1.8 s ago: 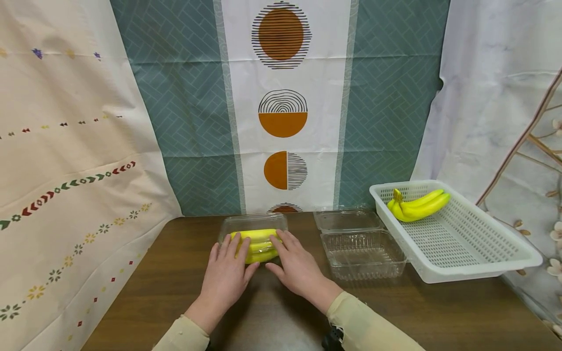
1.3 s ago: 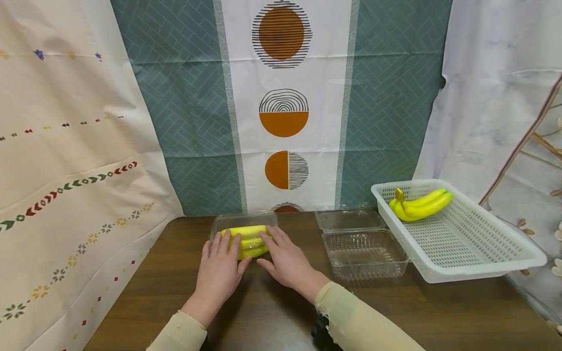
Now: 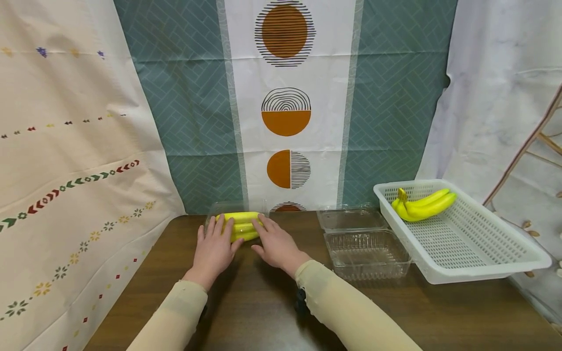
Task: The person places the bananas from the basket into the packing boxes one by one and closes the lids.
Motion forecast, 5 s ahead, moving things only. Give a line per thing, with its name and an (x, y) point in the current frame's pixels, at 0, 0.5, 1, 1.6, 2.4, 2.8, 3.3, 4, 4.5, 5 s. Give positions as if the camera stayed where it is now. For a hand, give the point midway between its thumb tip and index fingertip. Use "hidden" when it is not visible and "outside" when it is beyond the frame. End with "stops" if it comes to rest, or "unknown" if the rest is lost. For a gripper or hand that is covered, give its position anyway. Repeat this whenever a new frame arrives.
left hand: (234, 230) (234, 228) (241, 226) (257, 227) (283, 228) (300, 231) (317, 236) (334, 243) (341, 247) (342, 253)
right hand: (249, 234) (249, 232) (259, 228) (278, 228) (310, 236) (324, 242) (340, 247) (358, 250) (366, 255) (371, 259)

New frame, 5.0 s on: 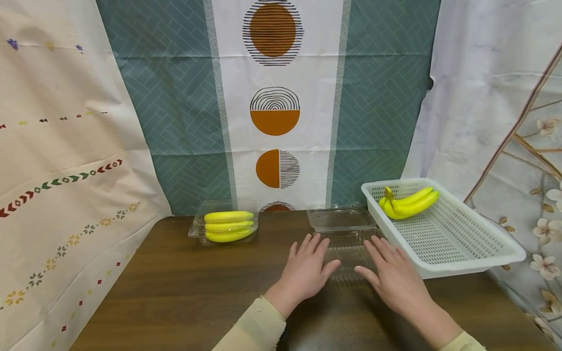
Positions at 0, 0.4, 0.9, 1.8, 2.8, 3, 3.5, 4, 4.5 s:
open clear plastic clamshell box: (347, 244) (348, 246) (347, 247) (338, 248) (319, 249) (316, 249) (310, 249) stops
left hand: (331, 252) (328, 257) (323, 260) (313, 263) (296, 266) (293, 267) (286, 266) stops

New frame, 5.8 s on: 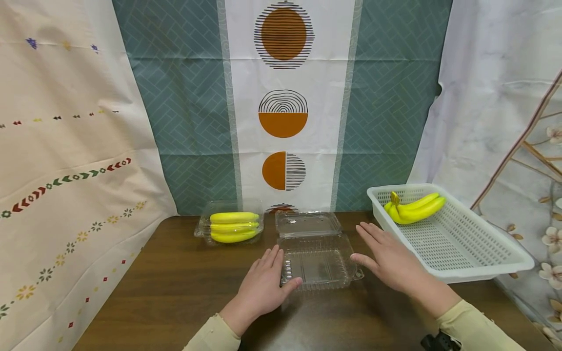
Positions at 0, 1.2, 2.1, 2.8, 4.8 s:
right hand: (353, 243) (384, 214) (395, 203) (402, 200) (401, 210)

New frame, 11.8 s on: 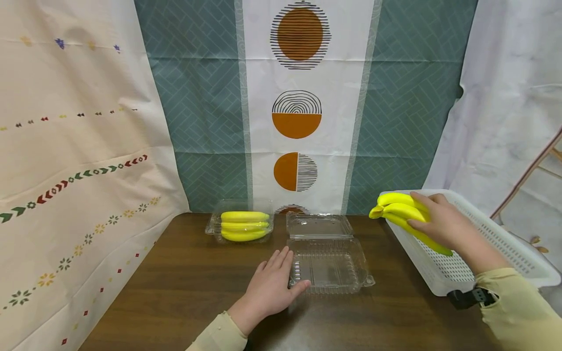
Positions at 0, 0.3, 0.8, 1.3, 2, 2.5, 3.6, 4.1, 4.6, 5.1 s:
bunch of yellow bananas: (410, 217) (399, 220) (376, 230) (359, 238) (341, 245) (333, 250) (325, 257) stops
right hand: (410, 207) (396, 211) (372, 221) (354, 229) (337, 236) (329, 241) (322, 251) (322, 252) (322, 248) (332, 241)

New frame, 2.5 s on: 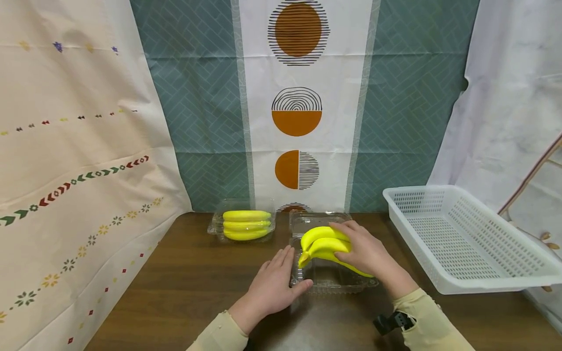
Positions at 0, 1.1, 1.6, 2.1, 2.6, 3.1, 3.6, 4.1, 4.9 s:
right hand: (331, 240) (324, 250) (324, 250) (323, 247) (334, 239) (341, 235) (348, 230) stops

